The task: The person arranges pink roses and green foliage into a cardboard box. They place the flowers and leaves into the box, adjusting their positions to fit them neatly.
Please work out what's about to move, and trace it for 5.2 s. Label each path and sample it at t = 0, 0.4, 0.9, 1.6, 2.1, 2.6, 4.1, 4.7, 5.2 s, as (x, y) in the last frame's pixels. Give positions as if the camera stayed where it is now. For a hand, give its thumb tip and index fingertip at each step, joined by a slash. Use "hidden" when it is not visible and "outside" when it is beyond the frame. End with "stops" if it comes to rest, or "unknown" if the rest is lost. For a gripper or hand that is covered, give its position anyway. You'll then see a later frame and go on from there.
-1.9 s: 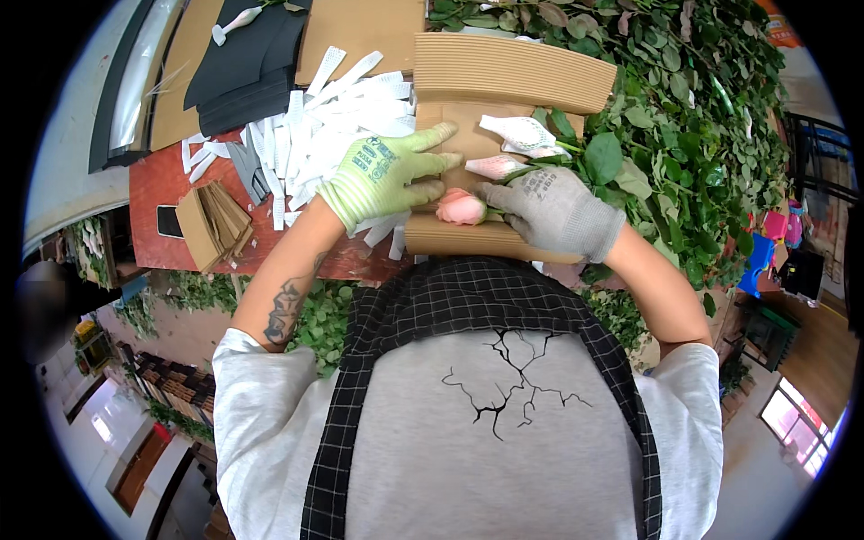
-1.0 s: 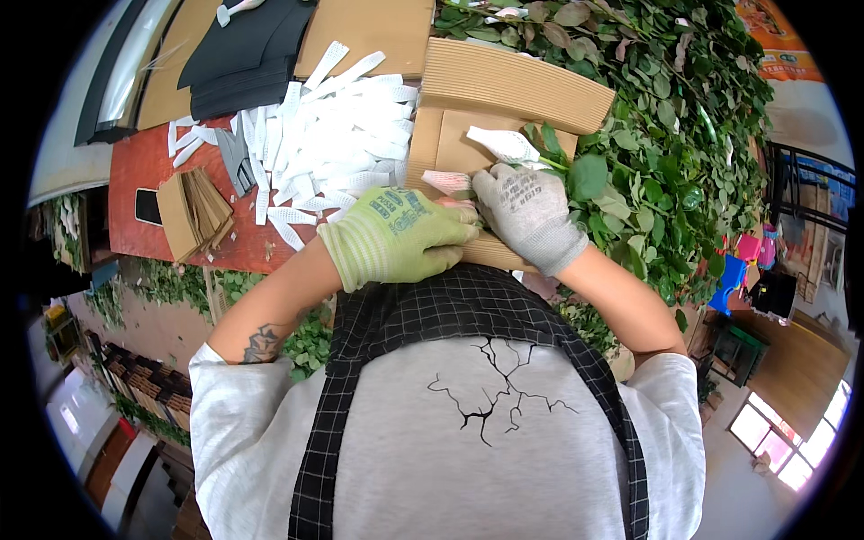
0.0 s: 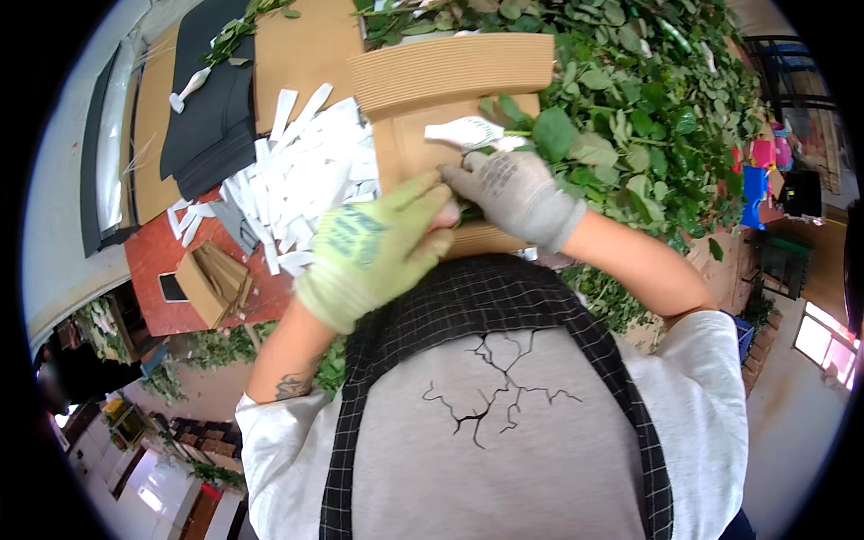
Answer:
cream-pink rose: (509, 142) (496, 149) (515, 112) (434, 164) (423, 170) (416, 161) (425, 154) (424, 158) (424, 163)
pale pink rose: (468, 131) (468, 131) (468, 131) (468, 131) (468, 131) (468, 131) (468, 131) (455, 126) (431, 136)
white mesh sleeve: (505, 142) (488, 151) (507, 112) (426, 165) (414, 172) (278, 172) hidden hidden hidden
white mesh sleeve: (460, 131) (460, 131) (460, 131) (460, 131) (460, 131) (460, 131) (460, 131) (445, 127) (422, 137)
left hand: (440, 235)/(440, 195) (447, 240)/(441, 213) (451, 237)/(442, 213) (454, 239)/(448, 209) (397, 180)/(395, 163) (300, 173)/(299, 154) (448, 244)/(445, 211) (448, 228)/(438, 175) (450, 223)/(441, 175)
right hand: (470, 190)/(456, 176) (541, 149)/(536, 144) (540, 122)/(535, 111) (467, 168)/(467, 156) (459, 169)/(438, 148) (456, 169)/(447, 159) (465, 166)/(452, 150) (492, 129)/(488, 122) unknown

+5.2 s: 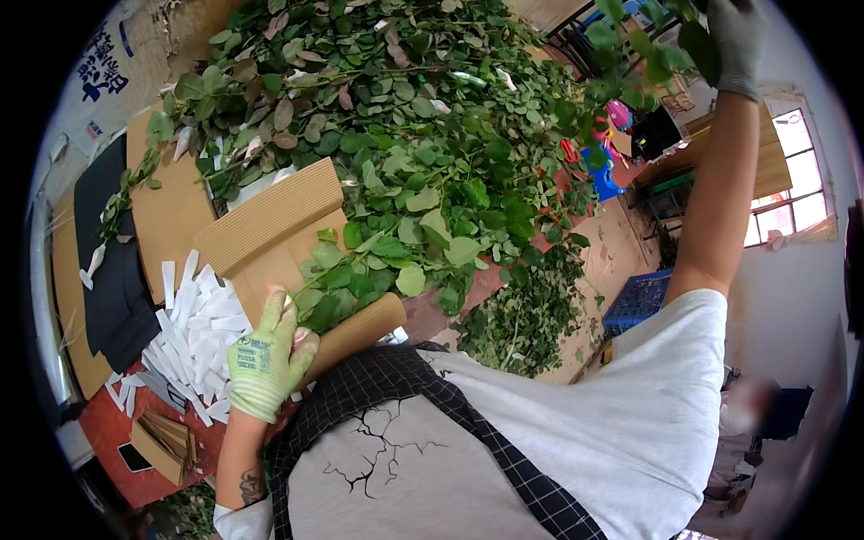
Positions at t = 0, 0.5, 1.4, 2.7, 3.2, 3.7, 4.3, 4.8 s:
long rose stem with dark leaves: hidden hidden hidden (239, 150) (211, 186) outside (659, 92) outside
left hand: (308, 340)/(289, 305) (317, 338)/(294, 308) (248, 297)/(246, 283) (313, 327)/(278, 280) (315, 328)/(280, 280) (306, 326)/(275, 278) (303, 327)/(272, 278) (306, 321)/(280, 278)
right hand: outside (303, 268)/(281, 263) (298, 269)/(274, 260) (266, 164)/(250, 161) (227, 186)/(219, 184) outside (709, 97)/(709, 92) outside

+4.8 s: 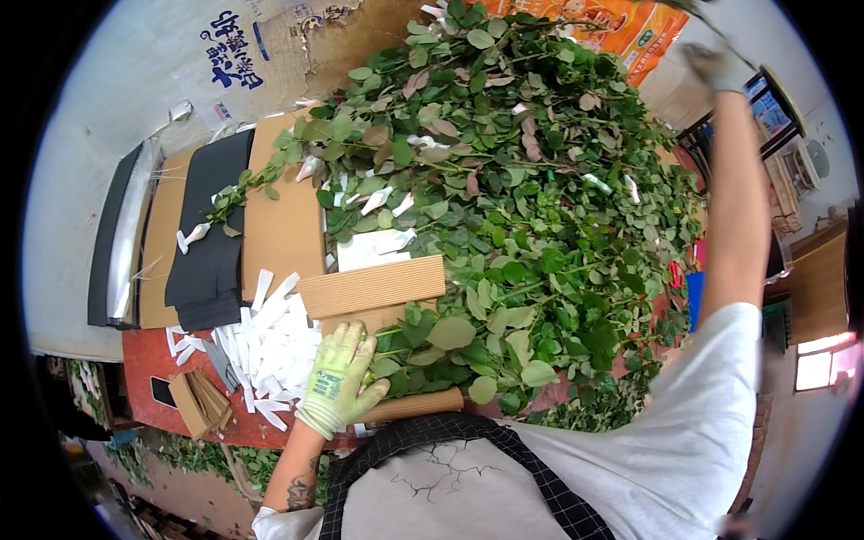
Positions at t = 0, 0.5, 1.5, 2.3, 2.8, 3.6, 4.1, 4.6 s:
bunch of sleeved roses: hidden (445, 170) (453, 152) (547, 103) (432, 170) (415, 183) hidden hidden
bundle of leafy rose stems: hidden (392, 98) (401, 56) (461, 40) (501, 46) stops
bunch of leafy roses: hidden hidden hidden hidden hidden (401, 150) (436, 151) (408, 107)
left hand: (379, 383)/(369, 339) (359, 199)/(380, 151) (360, 36)/(362, 40) (427, 60)/(414, 36) (367, 49)/(362, 27) (398, 193)/(385, 183) (458, 183)/(450, 153) (348, 113)/(361, 99)
right hand: (691, 52)/(695, 50) (458, 198)/(454, 186) (474, 152)/(462, 133) (594, 100)/(586, 82) (430, 159)/(430, 156) (490, 148)/(484, 138) (520, 99)/(517, 79) (539, 210)/(529, 197)

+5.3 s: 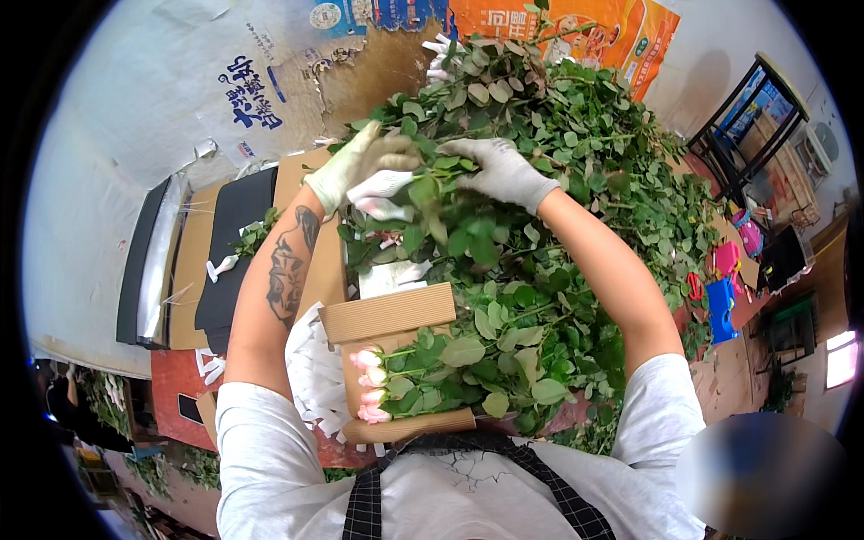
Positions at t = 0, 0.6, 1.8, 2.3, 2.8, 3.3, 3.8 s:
bunch of leafy roses: (439, 143) (449, 147) (394, 191) (445, 179) (416, 125) (434, 126) (426, 153)
leafy rose with sleeved bud: (439, 175) (755, 110) (765, 190) (811, 142) (496, 93) (496, 93) hidden
leafy rose with sleeved bud: hidden hidden hidden hidden hidden (445, 246) (713, 88)
left hand: (385, 124)/(415, 153) (485, 282)/(464, 257) (366, 217)/(369, 213) (388, 201)/(393, 195) (371, 122)/(374, 111) (376, 162)/(381, 144) (484, 221)/(482, 187)
right hand: (462, 181)/(445, 148) (764, 111)/(761, 107) (792, 210)/(791, 210) (809, 147)/(812, 140) (524, 164)/(512, 156) (478, 232)/(474, 230) (713, 103)/(718, 92)

